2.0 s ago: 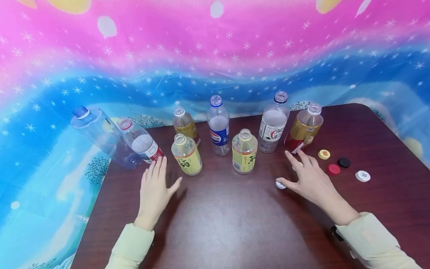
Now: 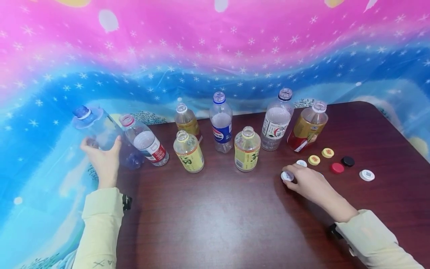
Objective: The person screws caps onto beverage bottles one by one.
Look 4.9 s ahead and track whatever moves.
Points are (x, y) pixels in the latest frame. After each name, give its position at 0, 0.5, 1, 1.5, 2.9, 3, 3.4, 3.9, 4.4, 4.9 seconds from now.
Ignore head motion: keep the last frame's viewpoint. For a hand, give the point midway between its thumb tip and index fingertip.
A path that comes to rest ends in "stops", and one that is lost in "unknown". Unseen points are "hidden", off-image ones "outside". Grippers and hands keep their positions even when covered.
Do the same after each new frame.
large clear bluish bottle: (107, 137) (109, 151) (142, 163) (199, 163) (236, 161) stops
white cap with red print: (288, 176) (292, 164) (292, 147) (270, 130) (235, 129) stops
left hand: (104, 135) (103, 147) (142, 165) (198, 161) (235, 157) stops
right hand: (287, 178) (291, 164) (290, 147) (269, 130) (232, 128) (232, 129) (233, 134) stops

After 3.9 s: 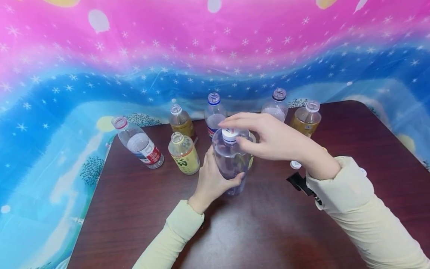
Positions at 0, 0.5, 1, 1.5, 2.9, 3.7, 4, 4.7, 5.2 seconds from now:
large clear bluish bottle: (232, 162) (232, 162) (232, 162) (232, 162) (222, 163) (138, 169) (117, 172) (102, 167) (102, 167)
white cap with red print: (230, 134) (230, 133) (230, 132) (230, 133) (218, 136) (109, 147) (82, 151) (66, 144) (67, 144)
left hand: (231, 158) (231, 158) (231, 159) (232, 158) (223, 162) (139, 174) (118, 171) (97, 165) (98, 165)
right hand: (231, 134) (233, 132) (231, 133) (228, 133) (246, 127) (308, 140) (314, 149) (311, 157) (311, 160)

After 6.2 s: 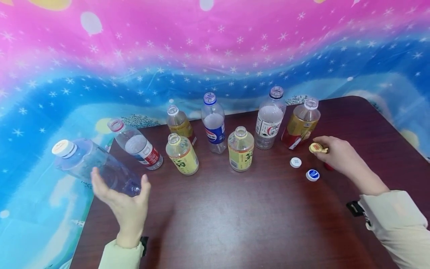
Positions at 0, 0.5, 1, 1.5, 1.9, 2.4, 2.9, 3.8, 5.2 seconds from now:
small yellow-label tea bottle: (183, 155) (183, 155) (182, 155) (186, 157) (200, 163) (217, 169) (229, 170) (234, 171) (234, 172)
yellow bottle cap: (316, 148) (311, 147) (308, 147) (306, 146) (300, 144) (285, 139) (260, 139) (235, 151) (234, 155)
left hand: (123, 174) (168, 156) (181, 149) (184, 150) (200, 156) (219, 163) (233, 164) (239, 167) (239, 168)
right hand: (318, 147) (313, 147) (311, 147) (308, 147) (302, 146) (286, 141) (260, 140) (234, 153) (234, 156)

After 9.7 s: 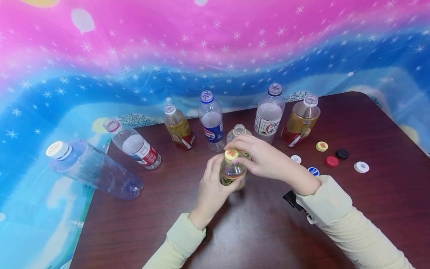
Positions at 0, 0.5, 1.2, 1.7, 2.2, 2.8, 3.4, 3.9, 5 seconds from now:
small yellow-label tea bottle: (233, 171) (233, 171) (232, 172) (221, 172) (187, 166) (168, 163) (163, 160) stops
yellow bottle cap: (231, 155) (232, 155) (231, 155) (219, 156) (177, 152) (156, 147) (151, 145) stops
left hand: (237, 167) (237, 167) (237, 168) (224, 167) (186, 163) (166, 157) (160, 155) (149, 153) (115, 132)
right hand: (231, 156) (231, 157) (231, 157) (240, 154) (276, 145) (309, 134) (323, 139) (330, 154) (332, 163)

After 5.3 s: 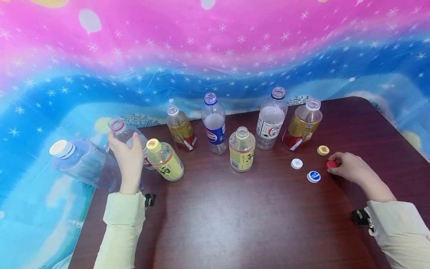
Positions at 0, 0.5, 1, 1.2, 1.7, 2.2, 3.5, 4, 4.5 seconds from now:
clear bottle with red and white label: (134, 142) (129, 135) (117, 121) (110, 119) (148, 132) (197, 155) (234, 170) stops
red bottle cap: (332, 164) (331, 163) (333, 158) (330, 155) (323, 146) (306, 136) (236, 143) (231, 146) (231, 145)
left hand: (124, 131) (120, 124) (104, 117) (97, 117) (135, 130) (194, 147) (236, 158) stops
right hand: (333, 166) (333, 164) (333, 159) (331, 156) (323, 147) (306, 137) (233, 145) (230, 148) (230, 148)

